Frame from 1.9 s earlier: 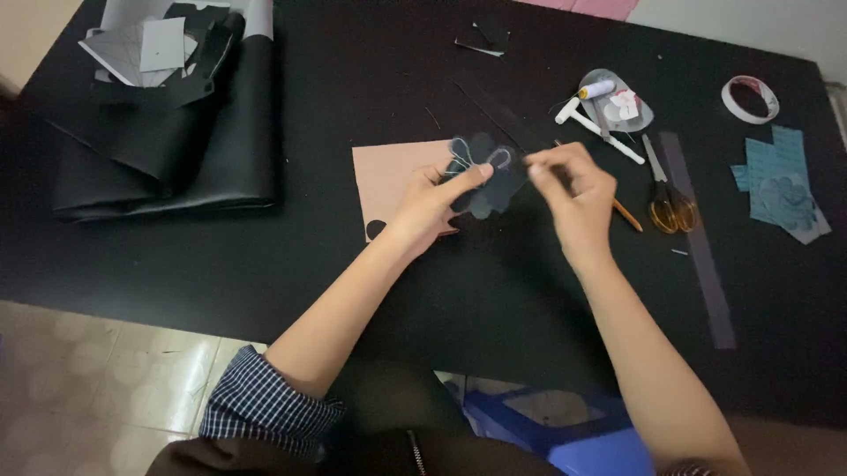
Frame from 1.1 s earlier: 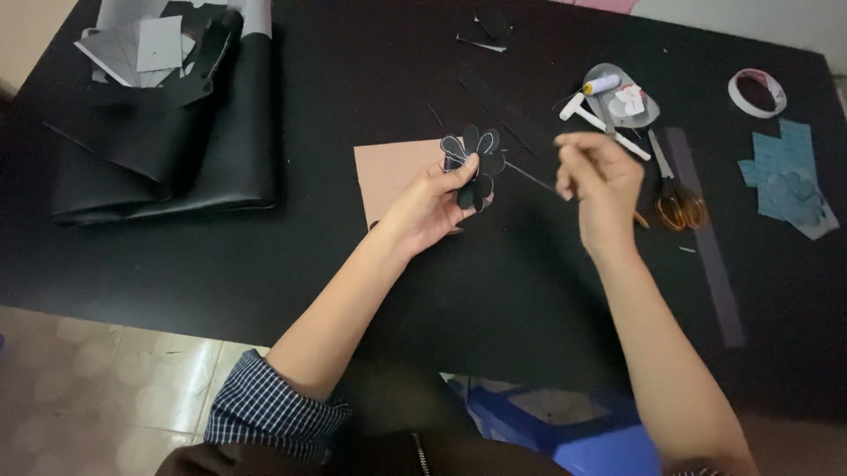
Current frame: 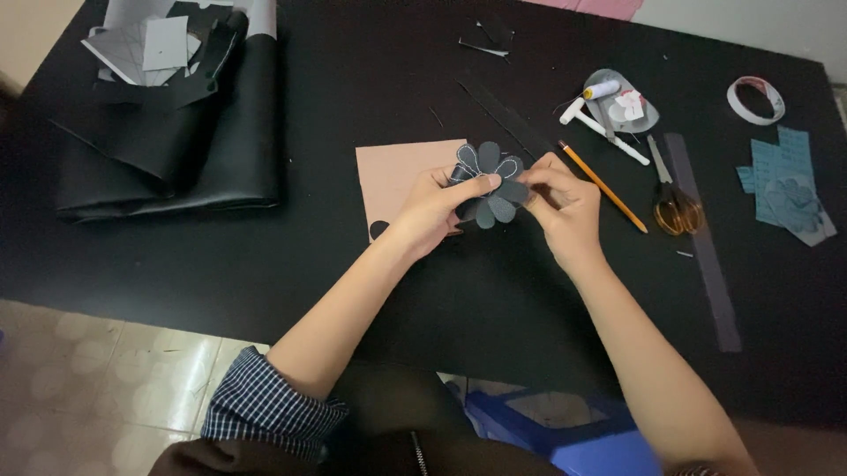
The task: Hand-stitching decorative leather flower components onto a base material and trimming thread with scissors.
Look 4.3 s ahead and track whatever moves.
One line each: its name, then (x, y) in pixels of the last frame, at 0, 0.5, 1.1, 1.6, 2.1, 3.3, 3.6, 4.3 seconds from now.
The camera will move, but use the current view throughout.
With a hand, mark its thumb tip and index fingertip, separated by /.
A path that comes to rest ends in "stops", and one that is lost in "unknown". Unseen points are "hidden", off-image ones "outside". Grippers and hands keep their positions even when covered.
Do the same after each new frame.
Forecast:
black leather flower with white stitching: (490, 184) (492, 191) (486, 190) (484, 197) (489, 190) (482, 187) (456, 173) (459, 157)
needle with white thread: (519, 180) (522, 183) (517, 187) (511, 190) (516, 184) (494, 184) (514, 179) (499, 196)
left hand: (500, 180)/(495, 184) (504, 182)/(497, 190) (500, 185)/(493, 193) (502, 184)/(499, 191) (502, 182)/(497, 187) (489, 183)/(480, 185) (465, 170)/(457, 175) (470, 151)/(465, 175)
right hand: (512, 188)/(510, 191) (519, 185)/(514, 194) (521, 180)/(515, 194) (517, 181)/(510, 193) (521, 187)/(511, 188) (498, 184)/(501, 183) (531, 174)/(536, 187) (518, 174)/(514, 161)

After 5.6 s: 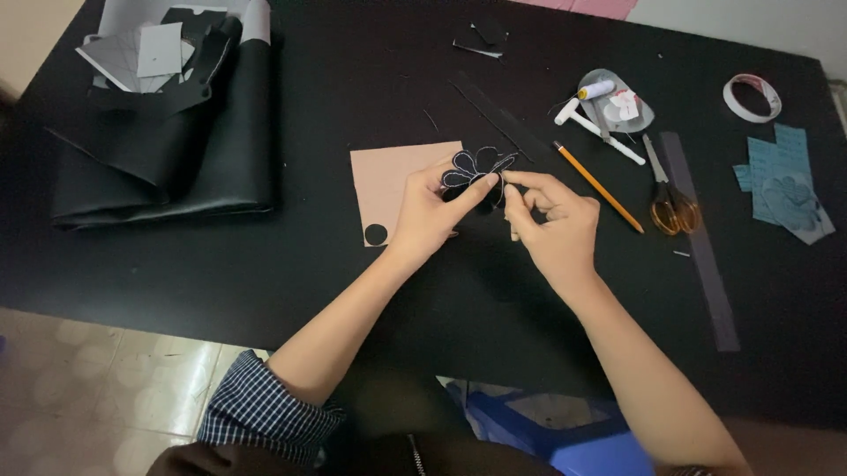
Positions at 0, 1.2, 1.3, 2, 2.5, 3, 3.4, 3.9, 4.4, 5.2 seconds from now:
black leather flower with white stitching: (479, 180) (482, 187) (482, 186) (484, 188) (485, 191) (481, 185) (481, 184) (463, 166) (490, 205) (485, 202)
needle with white thread: (502, 180) (501, 180) (501, 180) (495, 184) (501, 185) (495, 188) (493, 184) (459, 187) (507, 178) (573, 167)
left hand: (493, 178)/(493, 172) (492, 189)/(490, 191) (493, 188)/(493, 189) (490, 178)/(491, 165) (496, 187)/(500, 178) (486, 179)/(488, 169) (483, 173)/(483, 164) (456, 155)/(459, 142) (493, 184)/(493, 171) (491, 202)/(487, 176)
right hand: (510, 187)/(501, 176) (508, 189)/(510, 171) (508, 188)/(514, 169) (502, 190)/(512, 155) (509, 187)/(513, 159) (511, 193)/(514, 156) (502, 194)/(507, 156) (533, 178)/(514, 170) (520, 179)/(515, 183) (652, 127)/(641, 135)

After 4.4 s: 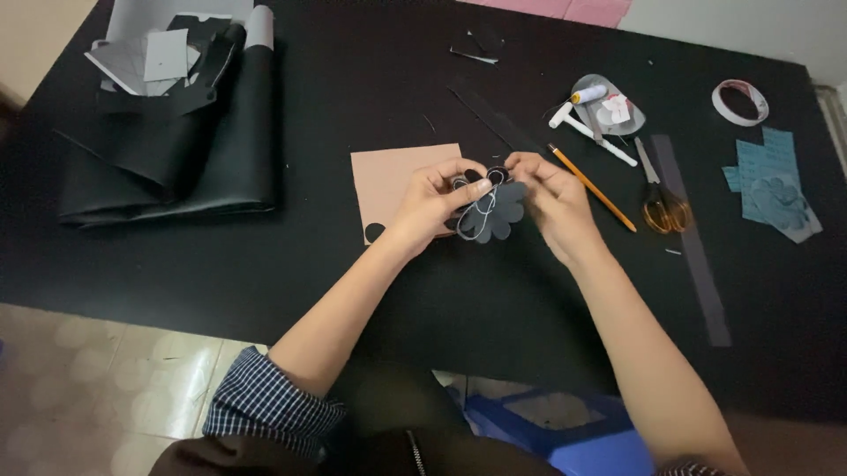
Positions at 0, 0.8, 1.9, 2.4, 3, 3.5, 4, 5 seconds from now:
black leather flower with white stitching: (487, 205) (483, 203) (478, 181) stops
needle with white thread: (503, 178) (567, 169) (511, 176) (513, 180) stops
left hand: (489, 184)/(490, 173) (488, 203)/(484, 178) (490, 182)/(484, 167) stops
right hand: (516, 180)/(511, 184) (642, 130)/(633, 138) (503, 184)/(500, 175) (506, 190)/(502, 187) (501, 192)/(499, 191) (501, 191)/(497, 189) (495, 197)/(498, 196) (494, 190)/(497, 193)

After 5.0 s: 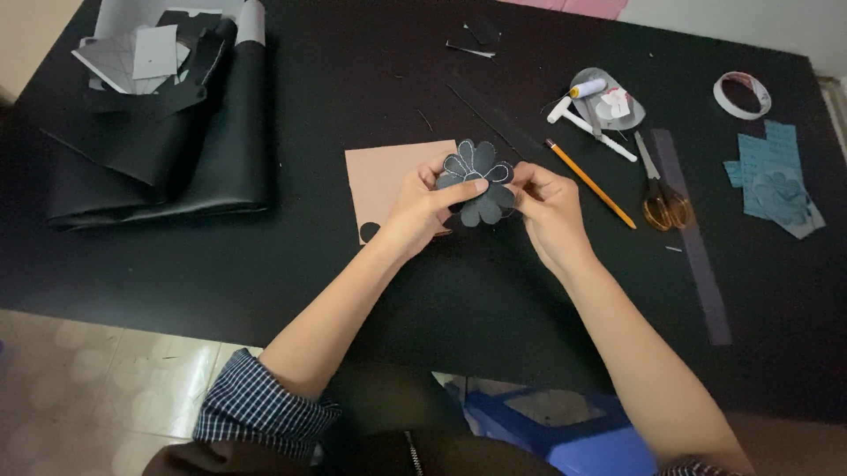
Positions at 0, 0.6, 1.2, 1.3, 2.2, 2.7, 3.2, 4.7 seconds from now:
black leather flower with white stitching: (476, 182) (481, 196) (463, 176) (465, 178) (394, 143) (449, 169) (465, 177) (472, 177)
needle with white thread: (511, 184) (507, 192) (519, 153) (504, 165) (452, 193) (482, 203) (485, 179) (493, 183)
left hand: (490, 180)/(481, 164) (492, 195)/(485, 181) (475, 177)/(461, 156) (474, 173)/(459, 156) (401, 135)/(394, 139) (462, 164)/(452, 164) (477, 172)/(465, 171) (482, 173)/(473, 170)
right hand: (491, 189)/(494, 191) (493, 194)/(498, 197) (529, 155)/(521, 144) (505, 169)/(506, 160) (484, 190)/(485, 196) (511, 175)/(500, 180) (497, 185)/(490, 178) (499, 184)/(492, 174)

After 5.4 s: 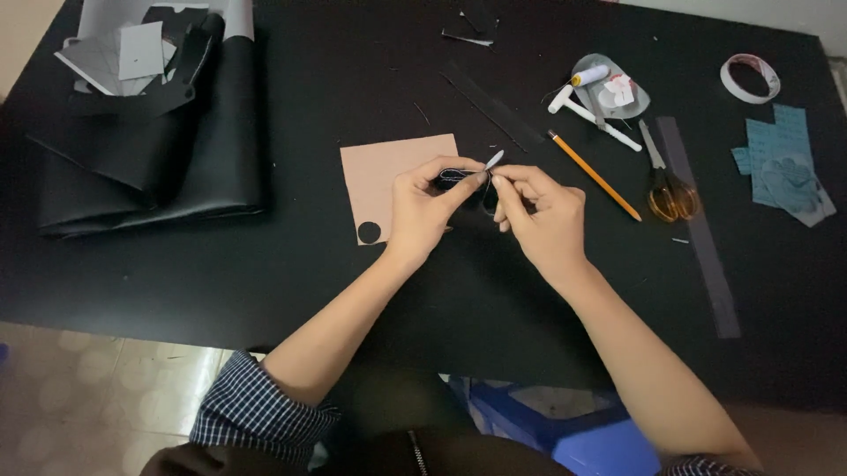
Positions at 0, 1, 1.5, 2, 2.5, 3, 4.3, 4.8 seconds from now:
black leather flower with white stitching: (472, 178) (472, 177) (472, 176) (431, 157) (430, 154) (477, 186) (463, 173) (473, 178)
needle with white thread: (490, 177) (488, 181) (488, 181) (455, 164) (460, 160) (503, 185) (484, 168) (491, 171)
left hand: (481, 176)/(483, 163) (479, 171)/(476, 161) (478, 170)/(475, 159) (437, 154)/(432, 149) (436, 144)/(432, 140) (489, 179)/(487, 168) (469, 167)/(465, 158) (477, 173)/(474, 160)
right hand: (497, 180)/(490, 174) (497, 182)/(493, 162) (492, 184)/(493, 166) (492, 185)/(480, 148) (509, 179)/(488, 159) (497, 185)/(494, 173) stops

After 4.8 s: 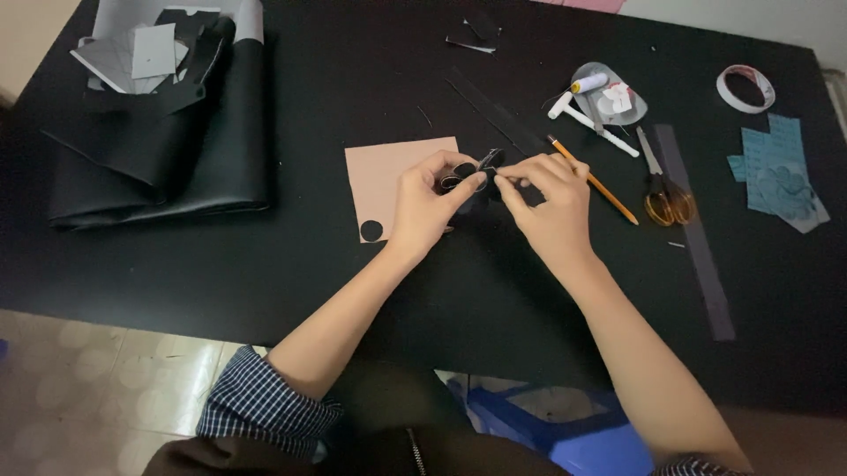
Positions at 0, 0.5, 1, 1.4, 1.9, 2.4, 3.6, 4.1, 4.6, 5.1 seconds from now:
needle with white thread: (494, 173) (515, 160) (510, 164) (534, 161) (572, 160) (508, 167) (512, 176) (510, 178) (511, 186) (514, 186)
left hand: (481, 175)/(478, 162) (484, 184)/(477, 166) (481, 173)/(477, 165) (473, 159)/(469, 148) (489, 178)/(480, 168) (484, 171)/(479, 161) (488, 180)/(479, 171) (491, 180)/(480, 174) (493, 184)/(485, 179) (487, 191)/(482, 183)
right hand: (497, 178)/(494, 175) (533, 161)/(528, 156) (527, 166)/(519, 160) (566, 143)/(572, 104) (639, 116)/(633, 104) (507, 174)/(503, 163) (512, 175)/(509, 180) (507, 177)/(506, 180) (507, 179)/(508, 182) (502, 179)/(504, 190)

